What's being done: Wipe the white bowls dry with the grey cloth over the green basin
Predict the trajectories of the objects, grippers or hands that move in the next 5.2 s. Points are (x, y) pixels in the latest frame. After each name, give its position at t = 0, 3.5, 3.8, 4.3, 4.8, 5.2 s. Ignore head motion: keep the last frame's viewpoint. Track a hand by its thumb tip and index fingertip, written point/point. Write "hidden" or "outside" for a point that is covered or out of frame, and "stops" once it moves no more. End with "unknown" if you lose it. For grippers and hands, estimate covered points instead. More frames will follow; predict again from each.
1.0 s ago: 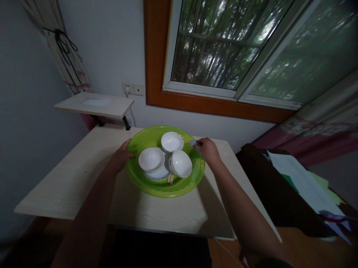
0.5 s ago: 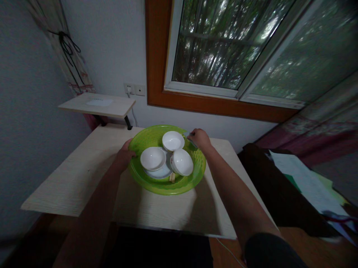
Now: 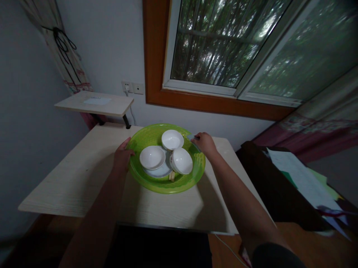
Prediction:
grey cloth: (193, 139) (199, 152) (205, 166) (200, 150) (194, 140) (195, 140)
right hand: (193, 140)/(195, 138) (192, 152)/(192, 151) (207, 162)/(207, 160) (201, 152)/(202, 148) (192, 142)/(193, 142) (194, 141)/(197, 140)

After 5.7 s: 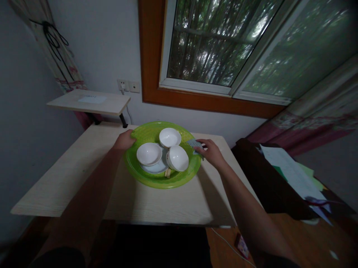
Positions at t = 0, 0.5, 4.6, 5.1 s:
green plastic basin with dishes: (163, 155) (164, 155) (158, 143) (158, 142)
grey cloth: (196, 146) (200, 149) hidden (191, 153)
left hand: (135, 139)/(136, 134) (146, 141)/(148, 139) (168, 172)/(172, 162) (172, 169)/(176, 160)

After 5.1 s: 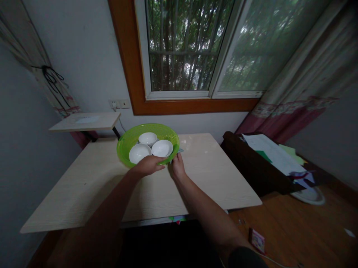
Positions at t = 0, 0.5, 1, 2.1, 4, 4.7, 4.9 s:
green plastic basin with dishes: (148, 146) (147, 148) (146, 148) (147, 150) (149, 152) (153, 151) (153, 151)
left hand: (164, 167)/(167, 159) (148, 176)/(157, 166) (170, 163)/(168, 160) (155, 177)/(163, 168) (157, 178)/(169, 167) (135, 172)/(150, 170) (134, 174)/(145, 170)
right hand: (173, 152)/(172, 148) (174, 150)/(173, 147) (174, 151)/(173, 148) (174, 149)/(173, 145) (177, 148)/(175, 145) (188, 146)/(181, 146) (187, 150)/(181, 149)

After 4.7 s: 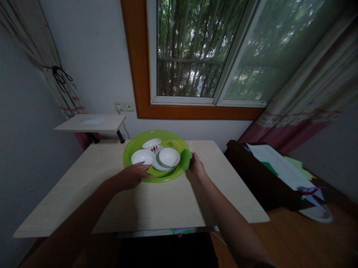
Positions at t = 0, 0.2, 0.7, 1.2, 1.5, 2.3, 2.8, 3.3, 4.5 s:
grey cloth: (190, 156) (189, 162) (189, 157) (190, 151) (190, 155) (189, 149) (189, 149) (188, 148) (192, 152)
left hand: (137, 178)/(153, 176) (136, 180)/(148, 176) (171, 183)/(175, 172) (155, 186)/(163, 177) (160, 186)/(165, 174) (154, 185)/(163, 177) (127, 158)/(114, 150) (131, 154)/(134, 144) (131, 158)/(132, 151)
right hand: (192, 153)/(185, 153) (191, 157)/(185, 155) (190, 155)/(184, 154) (191, 148)/(183, 149) (192, 153)/(185, 153) (190, 144)/(180, 146) (189, 145)/(180, 147) (189, 144)/(179, 145) (192, 148)/(195, 145)

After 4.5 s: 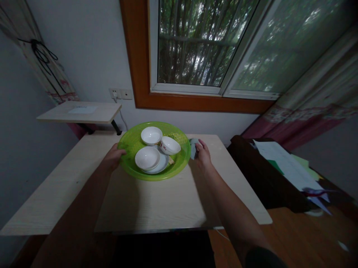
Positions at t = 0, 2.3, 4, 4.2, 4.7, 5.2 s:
grey cloth: (194, 147) (189, 155) (188, 156) (188, 157) (189, 157) (187, 159)
left hand: (127, 154)/(128, 145) (126, 153)/(125, 145) (132, 164)/(121, 151) (129, 161)/(123, 146) (127, 152)/(116, 142) (132, 164)/(122, 149)
right hand: (194, 144)/(197, 140) (184, 149)/(184, 145) (186, 154)/(185, 151) (185, 154)/(184, 151) (186, 155)/(185, 151) (186, 158)/(184, 154)

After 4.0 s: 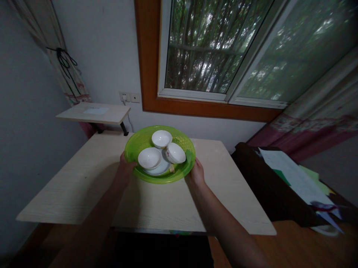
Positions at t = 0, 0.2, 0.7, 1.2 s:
left hand: (138, 163)/(128, 150) (134, 160)/(130, 145) (134, 151)/(124, 142) (137, 163)/(129, 149)

